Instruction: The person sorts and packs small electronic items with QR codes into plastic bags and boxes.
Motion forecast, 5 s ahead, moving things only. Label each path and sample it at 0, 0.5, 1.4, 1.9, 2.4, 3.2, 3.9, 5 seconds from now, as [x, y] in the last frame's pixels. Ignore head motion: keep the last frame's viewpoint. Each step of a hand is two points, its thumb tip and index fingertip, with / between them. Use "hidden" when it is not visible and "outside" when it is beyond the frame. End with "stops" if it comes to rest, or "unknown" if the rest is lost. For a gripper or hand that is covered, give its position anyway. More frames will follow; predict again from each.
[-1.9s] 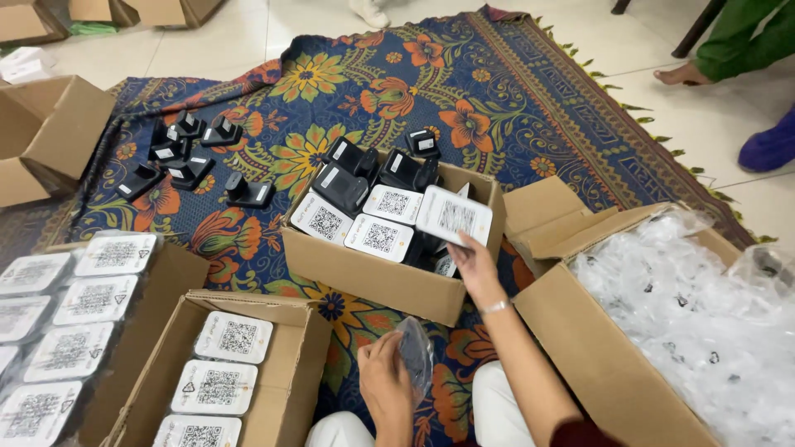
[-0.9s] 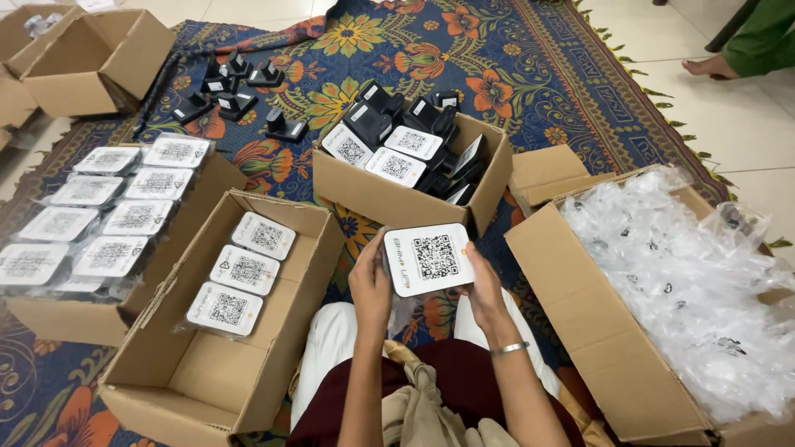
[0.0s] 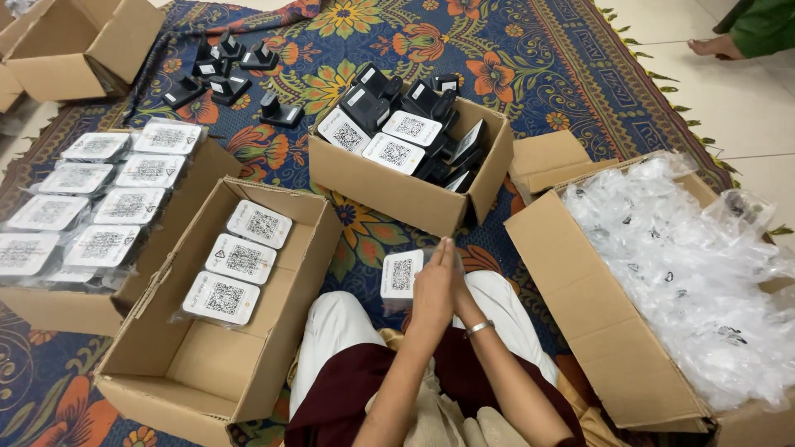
black device with white QR code face: [402, 276] [407, 302] [404, 295] [404, 297] [407, 291] [425, 248] [240, 299] [208, 330]
clear plastic bag: [407, 278] [409, 290] [410, 276] [410, 288] [409, 286] [424, 241] [236, 298] [202, 332]
left hand: [446, 271]/[449, 237] [392, 271]/[391, 244] [374, 252]/[365, 225] [413, 263]/[410, 255] [407, 260]/[400, 241] [396, 249]/[401, 248] [252, 321]/[250, 313] [213, 348]/[222, 345]
right hand: [424, 271]/[447, 242] [416, 265]/[423, 270] [457, 258]/[479, 225] [435, 266]/[432, 263] [403, 270]/[398, 268] [430, 272]/[432, 259] [291, 335]/[262, 274] [300, 328]/[273, 310]

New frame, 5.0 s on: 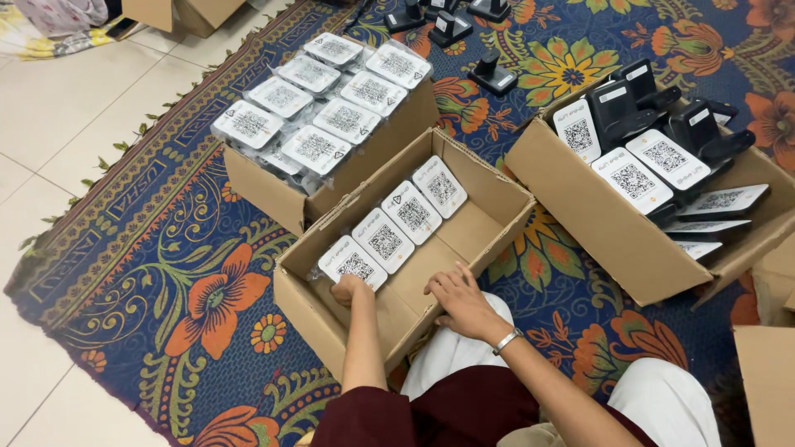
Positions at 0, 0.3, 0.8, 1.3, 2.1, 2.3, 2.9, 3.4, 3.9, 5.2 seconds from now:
clear plastic bag: hidden hidden hidden hidden outside outside [683, 331] [698, 354] [677, 347] [659, 329]
left hand: [342, 279]/[348, 279] [348, 280]/[340, 284] [381, 249]/[340, 244] [611, 268]/[602, 244] outside [764, 371]/[760, 355] [626, 291]/[623, 293] [644, 306]/[627, 314] [614, 288]/[613, 306] [612, 306]/[611, 286]
right hand: [440, 324]/[427, 293] [443, 325]/[430, 293] [431, 318]/[420, 287] [577, 357]/[581, 331] outside outside [766, 372]/[778, 371] [790, 380]/outside [785, 380]/outside [677, 332]/[679, 317]

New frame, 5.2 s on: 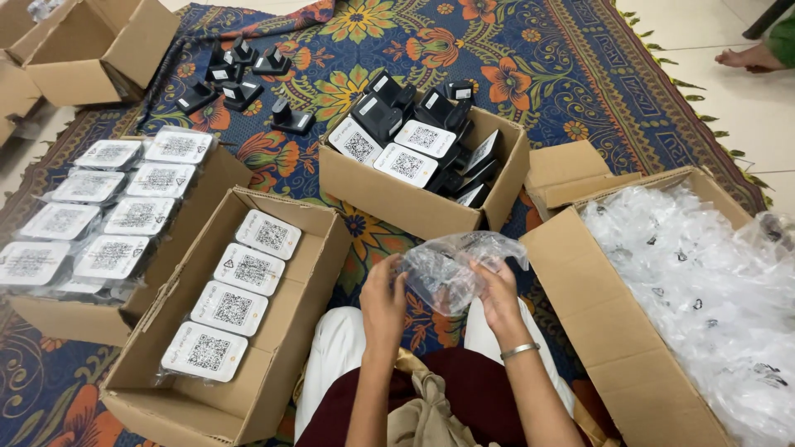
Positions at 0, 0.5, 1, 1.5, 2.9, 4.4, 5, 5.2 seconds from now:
black device with white QR code face: [378, 117] [378, 117] [379, 122] [380, 103] [501, 225] [437, 261] [427, 256] [418, 260]
clear plastic bag: [455, 268] [428, 245] [415, 213] [406, 226] [413, 238] [353, 270] [406, 257] [425, 266]
left hand: [405, 273]/[400, 257] [396, 247]/[395, 230] [379, 229]/[388, 213] [362, 239]/[360, 226] [395, 230]/[402, 221] [396, 272]/[409, 228] [466, 295]/[486, 259] [477, 303]/[498, 268]
right hand: [473, 262]/[474, 249] [462, 209]/[456, 221] [399, 130]/[387, 117] [395, 123]/[382, 111] [546, 247]/[521, 243] [470, 265]/[451, 265] [462, 267]/[458, 264] [440, 272]/[441, 259]

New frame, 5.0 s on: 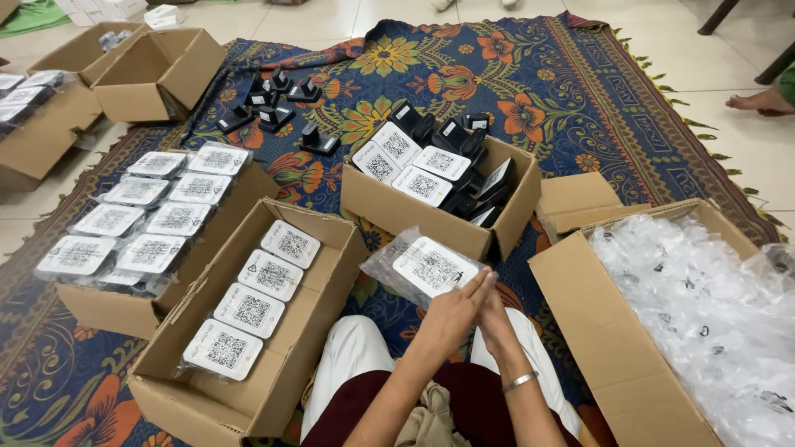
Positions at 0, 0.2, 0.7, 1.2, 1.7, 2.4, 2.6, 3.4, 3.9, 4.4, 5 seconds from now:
black device with white QR code face: [435, 268] [427, 273] [427, 320] [419, 327] [423, 323] [420, 325] [419, 324] [426, 267] [296, 301] [302, 271] [338, 248]
clear plastic bag: [415, 267] [433, 278] [433, 307] [424, 312] [429, 303] [426, 317] [425, 319] [425, 261] [295, 299] [302, 271] [337, 250]
left hand: [469, 305]/[489, 270] [480, 313]/[500, 280] [430, 305]/[420, 273] [402, 283]/[416, 281] [378, 263]/[379, 246] [422, 291]/[425, 290] [413, 282]/[408, 280] [400, 271]/[404, 269] [313, 319]/[303, 299] [315, 280]/[308, 278] [348, 259]/[353, 264]
right hand: [468, 282]/[465, 280] [448, 287]/[450, 276] [427, 286]/[429, 286] [451, 315]/[450, 305] [475, 266]/[487, 245] [435, 282]/[430, 281] [427, 293]/[428, 296] [427, 285]/[432, 271] [317, 321]/[307, 254] [352, 304]/[326, 280] [353, 295]/[327, 272]

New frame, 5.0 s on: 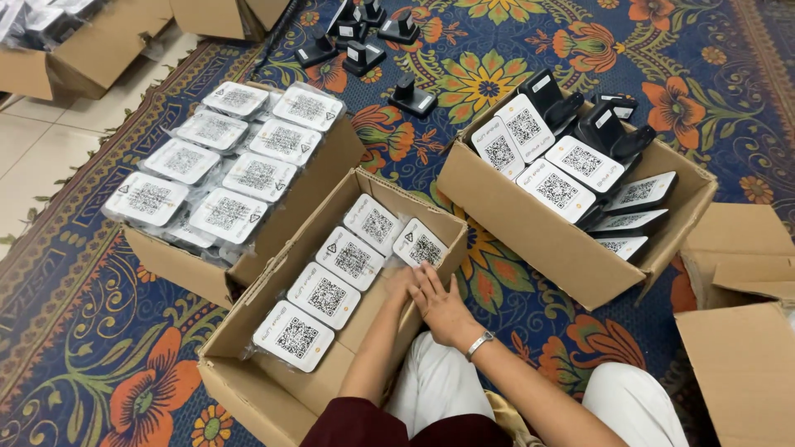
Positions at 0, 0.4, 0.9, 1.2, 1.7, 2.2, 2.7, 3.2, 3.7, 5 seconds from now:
black device with white QR code face: [420, 246] [415, 247] [408, 259] stops
clear plastic bag: [419, 247] [414, 248] [407, 259] stops
clear plastic bag: hidden hidden hidden hidden outside [665, 385] [589, 394] [583, 370] [594, 381] [573, 386]
left hand: [428, 260]/[431, 265] [412, 274]/[410, 280] [449, 263]/[453, 259] [610, 338]/[629, 323] [735, 398]/[751, 387] [632, 374]/[626, 359] [532, 347]/[533, 344] [510, 342]/[511, 338] [510, 337]/[508, 332] [490, 332]/[487, 332]
right hand: [437, 316]/[412, 281] [433, 317]/[411, 282] [462, 362]/[464, 306] [731, 370]/[742, 354] outside [696, 388]/[723, 382] [665, 402]/[686, 374] [675, 379]/[644, 378] [691, 389]/[685, 372] [664, 402]/[662, 394]

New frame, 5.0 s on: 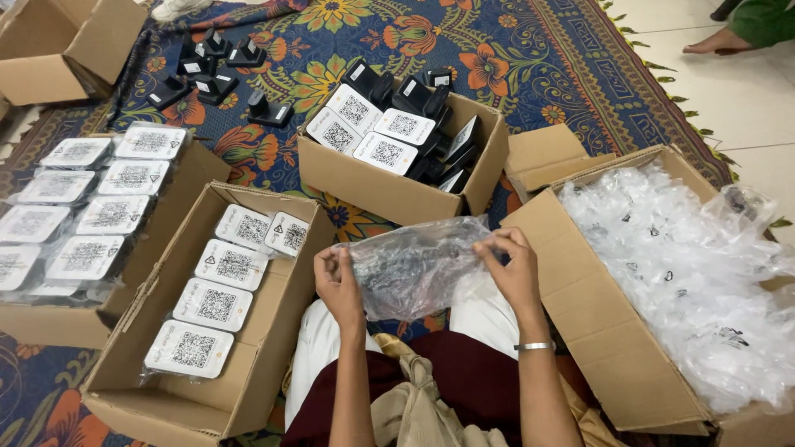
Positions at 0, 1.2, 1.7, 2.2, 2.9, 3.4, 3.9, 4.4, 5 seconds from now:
black device with white QR code face: [385, 153] [385, 153] [385, 153] [385, 153] [382, 139] [469, 221] [445, 255] [414, 257] [385, 274]
clear plastic bag: [414, 267] [425, 247] [428, 259] [400, 250] [367, 256] [406, 258] [400, 294] [375, 258] [391, 269]
left hand: [342, 251]/[342, 253] [454, 267]/[420, 230] [408, 264]/[414, 248] [370, 244]/[371, 225] [347, 245]/[344, 227] [383, 237]/[390, 220] [392, 231]/[399, 219] [419, 260]/[425, 227] [418, 262]/[420, 231]
right hand: [474, 251]/[475, 248] [489, 253]/[463, 234] [450, 269]/[437, 251] [407, 160]/[416, 153] [401, 140]/[400, 149] [510, 215]/[487, 207] [485, 229]/[460, 237] [444, 254]/[442, 268] [416, 261]/[419, 258]

